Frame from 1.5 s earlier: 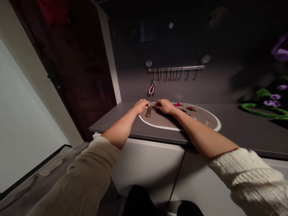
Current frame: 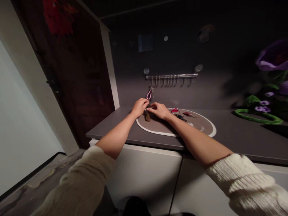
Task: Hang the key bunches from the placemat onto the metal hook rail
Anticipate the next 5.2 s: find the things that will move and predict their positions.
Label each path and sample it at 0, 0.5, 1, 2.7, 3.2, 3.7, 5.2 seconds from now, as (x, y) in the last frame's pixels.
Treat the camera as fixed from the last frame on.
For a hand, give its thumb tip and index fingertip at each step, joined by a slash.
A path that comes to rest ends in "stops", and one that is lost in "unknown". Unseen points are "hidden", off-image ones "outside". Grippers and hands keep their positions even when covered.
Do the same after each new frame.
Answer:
key bunch with tan fob: (147, 114) (147, 108) (148, 108) (159, 90) (157, 91) (157, 93) (158, 94)
left hand: (148, 103)/(149, 104) (146, 101)/(148, 101) (147, 101)/(147, 100) (150, 107)/(150, 110) (150, 107)/(151, 110) (150, 107)/(150, 110) (160, 111)/(159, 112)
right hand: (148, 109)/(150, 107) (152, 106)/(151, 106) (152, 107)/(151, 106) (160, 84)/(160, 84) (158, 83)/(158, 83) (158, 87)/(158, 86) (168, 109)/(166, 107)

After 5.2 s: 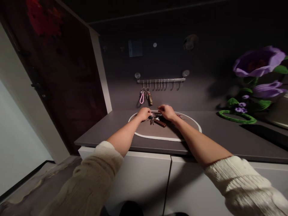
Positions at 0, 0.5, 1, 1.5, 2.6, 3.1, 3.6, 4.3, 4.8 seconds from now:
small dark and silver key bunch: hidden (152, 115) (150, 113) (152, 107) (154, 106) (155, 107) (156, 95) (151, 90) (152, 92)
left hand: (152, 114)/(152, 114) (151, 115)/(151, 116) (148, 111)/(150, 112) (150, 106)/(151, 106) (151, 107)/(151, 106) (152, 109)/(154, 111) (149, 113)/(149, 114) stops
right hand: (159, 111)/(158, 109) (159, 111)/(156, 110) (159, 111)/(157, 109) (157, 108)/(156, 107) (158, 104)/(157, 105) (157, 104)/(157, 105) (158, 92)/(158, 92) (153, 86)/(153, 85) unknown

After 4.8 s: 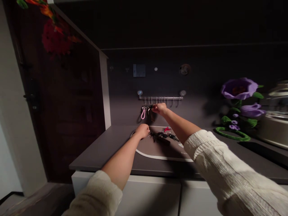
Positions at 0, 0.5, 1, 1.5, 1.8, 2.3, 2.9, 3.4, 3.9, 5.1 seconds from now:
black-headed key bunch: hidden hidden hidden (153, 133) (153, 133) (150, 132) (152, 129) (153, 128) (155, 128) (157, 108)
left hand: (149, 131)/(149, 132) (148, 131)/(149, 131) (150, 131)/(152, 130) (154, 131)/(153, 133) (153, 132)/(153, 133) (152, 128)/(152, 129) (152, 123)/(152, 124) (153, 123)/(153, 123) (154, 123)/(155, 123) (152, 126)/(153, 127)

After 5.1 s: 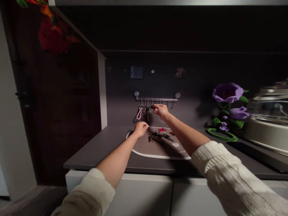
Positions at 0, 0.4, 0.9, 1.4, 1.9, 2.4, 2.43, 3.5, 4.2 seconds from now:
left hand: (148, 126)/(149, 127) (148, 127)/(149, 128) (148, 127)/(149, 128) (148, 127)/(149, 129) (150, 128)/(151, 127) (151, 130)/(153, 130) (151, 130)/(153, 130) (162, 130)/(160, 130) (156, 127)/(157, 127)
right hand: (154, 105)/(154, 106) (155, 104)/(155, 104) (154, 106)/(154, 106) (154, 109)/(153, 108) (157, 113)/(157, 112) (159, 122)/(158, 122) (159, 122)/(158, 122) (167, 125)/(165, 124) (166, 125)/(164, 125)

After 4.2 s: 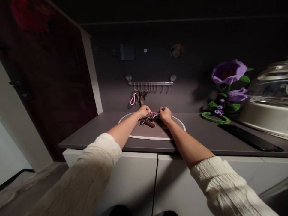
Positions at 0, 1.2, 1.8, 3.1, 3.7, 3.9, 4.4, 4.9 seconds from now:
key bunch with red strap: (153, 114) (144, 108) (144, 108) (146, 109) (151, 100) (150, 97) stops
left hand: (150, 111)/(151, 112) (140, 101)/(140, 100) (141, 101)/(142, 99) (147, 102)/(145, 103) (142, 104)/(142, 104) stops
right hand: (161, 110)/(158, 110) (148, 109)/(148, 107) (147, 108)/(146, 107) (147, 106)/(146, 106) (151, 95)/(152, 97) (151, 91)/(151, 92) (149, 90)/(149, 91) (150, 94)/(149, 94)

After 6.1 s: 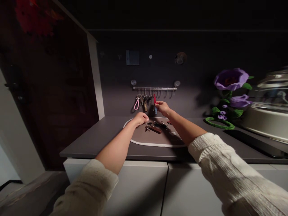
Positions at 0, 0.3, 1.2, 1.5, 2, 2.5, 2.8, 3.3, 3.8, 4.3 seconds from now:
keys on large silver ring: hidden hidden (147, 126) (146, 125) (147, 120) (148, 116) (150, 115) (153, 115) (159, 111) (161, 100)
left hand: (149, 121)/(149, 120) (148, 123)/(149, 123) (147, 125)/(148, 124) (146, 122)/(147, 122) (147, 116)/(148, 116) (148, 112)/(149, 111) (149, 111)/(150, 110) (150, 111)/(151, 109) (152, 114)/(153, 115) (151, 117)/(153, 118)
right hand: (154, 104)/(154, 103) (154, 105)/(155, 103) (155, 113)/(154, 110) (154, 117)/(152, 114) (151, 118)/(150, 116) (150, 114)/(149, 114) (151, 113)/(151, 114) (152, 113)/(153, 113) (158, 109)/(159, 110) (161, 97)/(161, 97)

